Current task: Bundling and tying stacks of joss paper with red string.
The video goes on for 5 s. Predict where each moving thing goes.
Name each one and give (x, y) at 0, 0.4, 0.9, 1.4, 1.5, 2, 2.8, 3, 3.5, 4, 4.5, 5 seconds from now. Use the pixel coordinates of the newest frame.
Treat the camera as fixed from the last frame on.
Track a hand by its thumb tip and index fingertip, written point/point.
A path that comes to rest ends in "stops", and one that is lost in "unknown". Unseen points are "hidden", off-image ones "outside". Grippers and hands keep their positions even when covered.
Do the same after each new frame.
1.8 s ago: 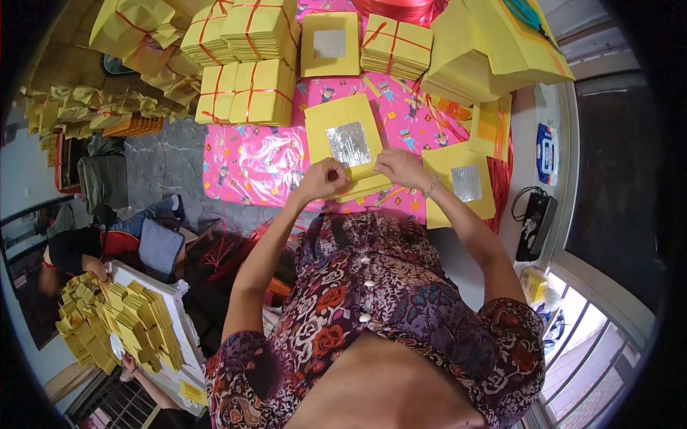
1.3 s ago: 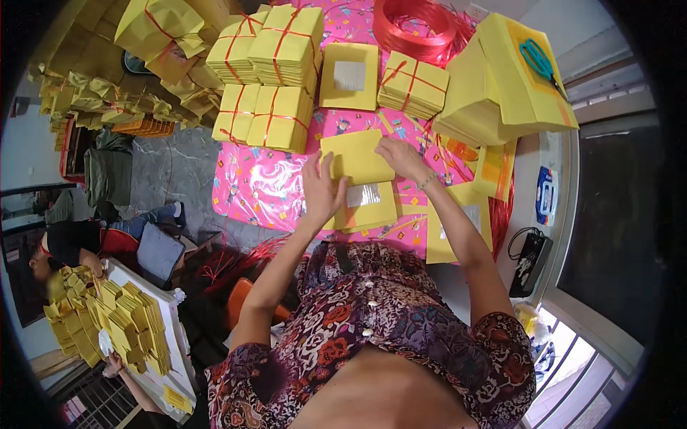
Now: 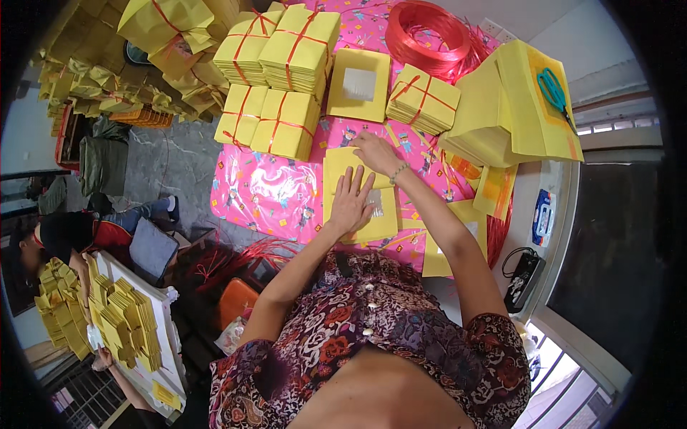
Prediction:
yellow joss paper with silver foil: (356, 169) (359, 170) (362, 167) (361, 167) (361, 167) (361, 167) (389, 157) (423, 167) (431, 212) stops
left hand: (374, 206)/(373, 174) (380, 208)/(372, 174) (381, 213)/(372, 174) (366, 213)/(357, 176) unknown
right hand: (357, 152)/(354, 145) (357, 153)/(354, 146) (379, 184)/(383, 181) (371, 188)/(381, 181) (369, 189)/(380, 182) (371, 192)/(378, 176) (406, 162)/(414, 148) (440, 178)/(444, 165) (445, 207)/(454, 193) (368, 159)/(368, 138) (385, 204)/(384, 187) (387, 229)/(388, 222)

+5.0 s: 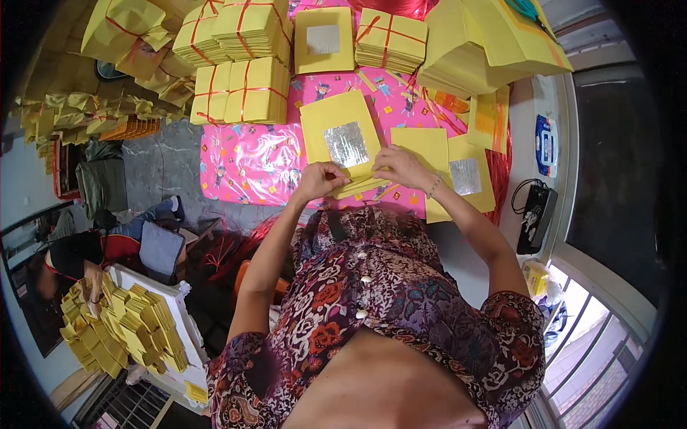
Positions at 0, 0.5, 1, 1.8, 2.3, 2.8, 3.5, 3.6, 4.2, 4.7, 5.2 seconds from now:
yellow joss paper with silver foil: (341, 137) (341, 138) (339, 139) (337, 138) (339, 141) (334, 131) (335, 115) stops
left hand: (346, 180)/(343, 178) (343, 177)/(342, 177) (344, 175)/(343, 176) (344, 176)/(344, 174) outside/(525, 413) (355, 178)/(355, 160) unknown
right hand: (379, 177)/(378, 169) (375, 169)/(378, 167) (373, 168)/(378, 166) (373, 170)/(378, 166) (374, 163)/(382, 160) (371, 141)/(377, 139) (340, 98)/(341, 90) (336, 103)/(333, 96) (335, 106)/(331, 102) (335, 103)/(330, 98) (359, 133)/(365, 129)

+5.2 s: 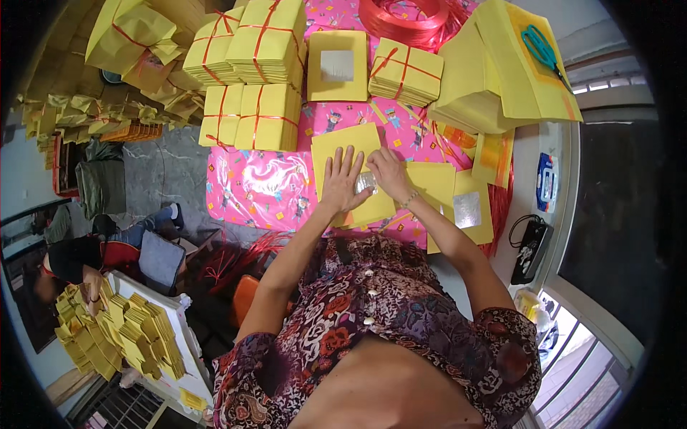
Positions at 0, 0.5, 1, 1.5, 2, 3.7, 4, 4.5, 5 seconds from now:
yellow joss paper with silver foil: (347, 150) (347, 150) (350, 151) (363, 145) (432, 182) (426, 191) stops
right hand: (367, 165)/(373, 161) (364, 172)/(372, 165) (360, 173)/(361, 162) (378, 138)/(384, 127) (448, 183)/(452, 170) (357, 143)/(355, 125) (382, 215)/(375, 198) (382, 212)/(384, 206) (381, 206)/(383, 202)

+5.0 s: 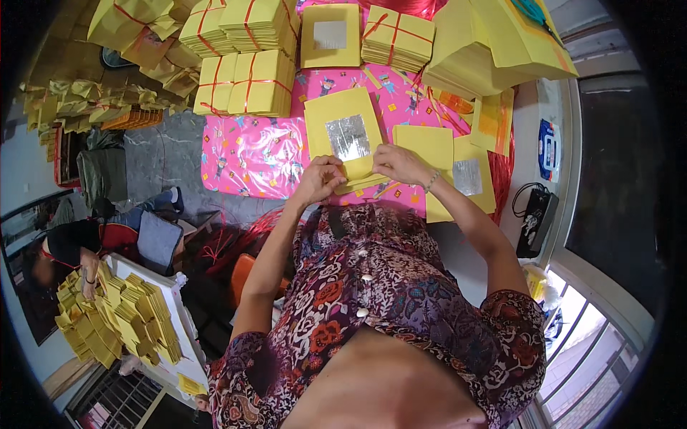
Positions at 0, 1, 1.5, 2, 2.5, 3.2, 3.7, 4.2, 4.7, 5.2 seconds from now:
yellow joss paper with silver foil: (342, 133) (343, 134) (342, 135) (342, 131) (337, 123) (335, 109) stops
left hand: (343, 182)/(337, 179) (340, 174)/(339, 174) (342, 175)/(339, 174) (347, 177)/(343, 166) (336, 157)/(329, 140) (357, 149)/(351, 118) (359, 152)/(352, 119) (364, 158)/(352, 120) (364, 164)/(352, 122) unknown
right hand: (377, 170)/(380, 167) (377, 173)/(382, 166) (375, 172)/(380, 168) (375, 173)/(376, 161) (366, 141)/(366, 136) (344, 98)/(342, 91) (343, 102)/(337, 96) (345, 96)/(345, 88) (358, 133)/(365, 130) (356, 137)/(363, 131)

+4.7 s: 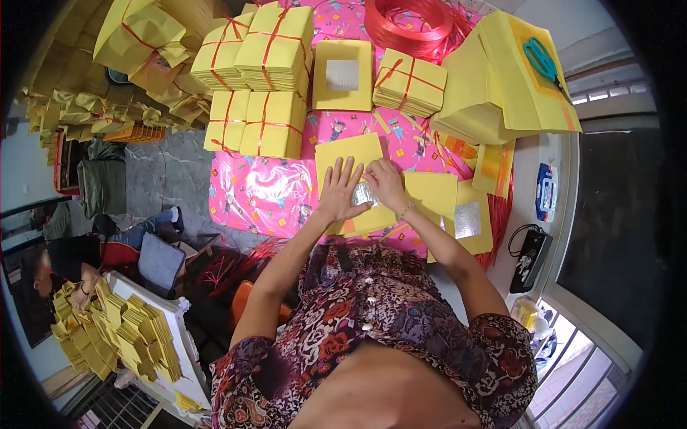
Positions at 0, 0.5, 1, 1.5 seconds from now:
right hand: (365, 176)/(372, 173) (364, 179)/(371, 173) (363, 180)/(361, 166) (371, 166)/(381, 142)

